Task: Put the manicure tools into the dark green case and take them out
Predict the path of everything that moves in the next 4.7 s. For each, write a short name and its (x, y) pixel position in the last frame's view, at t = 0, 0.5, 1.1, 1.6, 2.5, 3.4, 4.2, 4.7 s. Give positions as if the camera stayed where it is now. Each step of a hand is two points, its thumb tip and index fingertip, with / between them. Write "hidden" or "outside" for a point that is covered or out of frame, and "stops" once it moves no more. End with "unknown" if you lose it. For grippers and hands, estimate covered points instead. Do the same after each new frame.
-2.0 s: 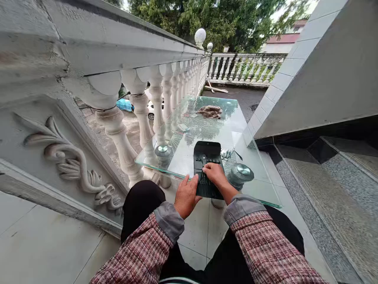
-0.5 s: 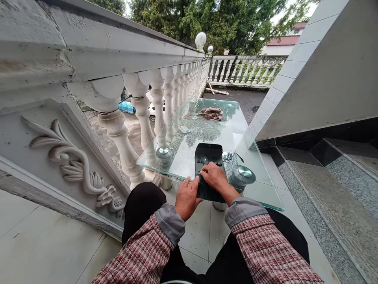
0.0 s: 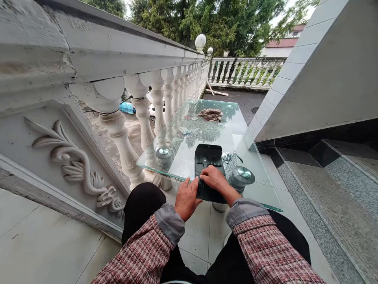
green-handled cuticle nippers: (238, 158) (238, 158) (238, 158) (238, 158) (237, 153) (241, 159) (220, 161) (218, 159)
left hand: (200, 201)/(199, 178) (199, 201)/(202, 186) (198, 200)/(201, 181) (203, 169)/(205, 156) (199, 160)/(204, 158) (198, 156)/(201, 155) (198, 161)/(201, 157) (198, 161)/(201, 157)
right hand: (202, 176)/(201, 178) (211, 170)/(208, 168) (221, 166)/(219, 164) (247, 149)/(247, 149) (235, 154)/(232, 153) (240, 161)/(245, 157) (220, 166)/(223, 162) (220, 166)/(222, 162)

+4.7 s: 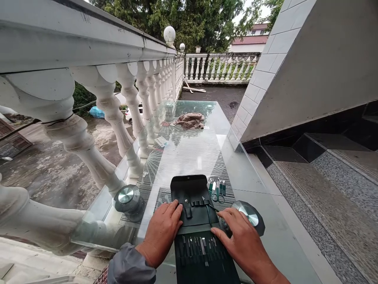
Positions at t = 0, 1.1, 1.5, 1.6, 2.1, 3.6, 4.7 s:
green nail clipper: (210, 185) (210, 185) (213, 187) (214, 187) (218, 190) (190, 199) (193, 223)
left hand: (179, 217)/(183, 207) (176, 222)/(183, 206) (176, 225)/(184, 207) (176, 227)/(185, 207) (185, 221)/(190, 199) (181, 218)/(190, 209) (184, 217)/(196, 207)
right hand: (214, 225)/(216, 215) (217, 191)/(209, 183) (214, 190)/(214, 194) (216, 192)/(216, 194) (217, 188)/(218, 181) (195, 196)/(189, 191) (242, 182)/(239, 176)

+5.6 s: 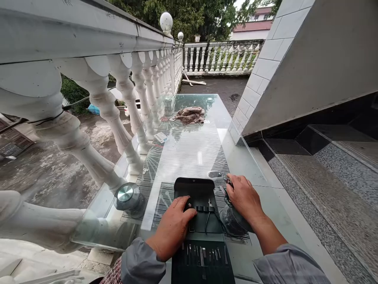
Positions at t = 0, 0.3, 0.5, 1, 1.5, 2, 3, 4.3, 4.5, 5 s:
green and silver nail clipper: (229, 181) (232, 187) (236, 187) (222, 195) (205, 201) (205, 204) (206, 214) (206, 217) stops
green and silver nail clipper: (228, 194) (228, 194) (228, 194) (228, 194) (228, 194) (228, 194) (228, 194) (233, 187) (237, 180) (203, 197)
right hand: (230, 185)/(227, 177) (232, 188)/(230, 184) (232, 188)/(231, 183) (221, 185)/(221, 182) (205, 190)/(208, 189) (204, 192)/(203, 196) (207, 190)/(201, 194) (233, 187)/(230, 180) (236, 181)/(236, 174) (204, 193)/(202, 187)

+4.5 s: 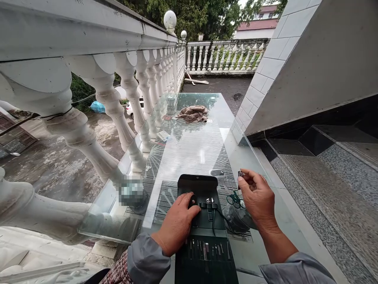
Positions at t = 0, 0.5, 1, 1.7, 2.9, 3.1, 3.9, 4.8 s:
green and silver nail clipper: (242, 176) (208, 192) (204, 195) (203, 202) (205, 210) stops
small green-handled scissors: (233, 199) (233, 199) (233, 199) (233, 199) (233, 199) (233, 199) (233, 199) (248, 203)
left hand: (190, 213)/(198, 210) (192, 214)/(199, 211) (190, 213)/(199, 209) (189, 211)/(198, 203) (188, 210)/(197, 201) stops
right hand: (240, 178)/(240, 171) (208, 189)/(206, 183) (203, 188)/(202, 185) (203, 189)/(201, 194) (204, 190)/(200, 201) (203, 192)/(198, 202) (242, 196)/(241, 200) (256, 202)/(253, 205)

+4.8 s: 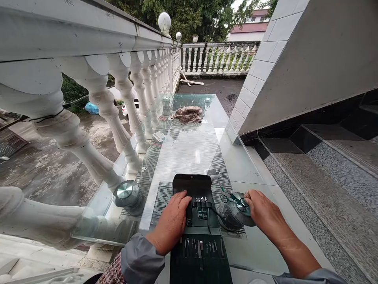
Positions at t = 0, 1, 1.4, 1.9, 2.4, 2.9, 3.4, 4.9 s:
small green-handled scissors: (237, 200) (219, 220) (201, 225) (196, 224) (195, 222) (194, 220) stops
left hand: (183, 209)/(192, 200) (183, 209)/(192, 200) (183, 210)/(193, 200) (183, 210)/(192, 200) (182, 211)/(192, 200) (182, 211)/(193, 200) (183, 213)/(194, 203) (196, 232)/(195, 195)
right hand: (248, 200)/(245, 203) (223, 215)/(221, 216) (211, 224)/(208, 226) (206, 230)/(204, 230) (205, 228)/(205, 235) (201, 226)/(205, 234) (200, 227)/(197, 231) (202, 206)/(195, 196)

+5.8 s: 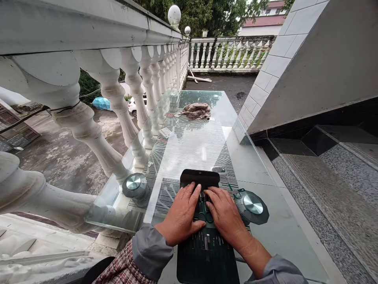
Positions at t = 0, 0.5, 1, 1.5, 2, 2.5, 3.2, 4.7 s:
dark slim tweezers: hidden hidden (240, 189) (238, 184) (224, 187) (189, 208) (189, 207) (187, 205)
left hand: (201, 223)/(202, 186) (199, 223)/(201, 185) (188, 203)/(193, 183) (182, 203)/(188, 185) (176, 204)/(180, 186) (176, 203)/(182, 185) (181, 214)/(185, 192) (181, 212)/(185, 194)
right hand: (210, 201)/(204, 191) (237, 187)/(234, 177) (242, 193)/(239, 192) (243, 189)/(244, 192) (229, 195)/(231, 197) (198, 212)/(194, 214) (196, 215)/(197, 226) (183, 215)/(189, 209)

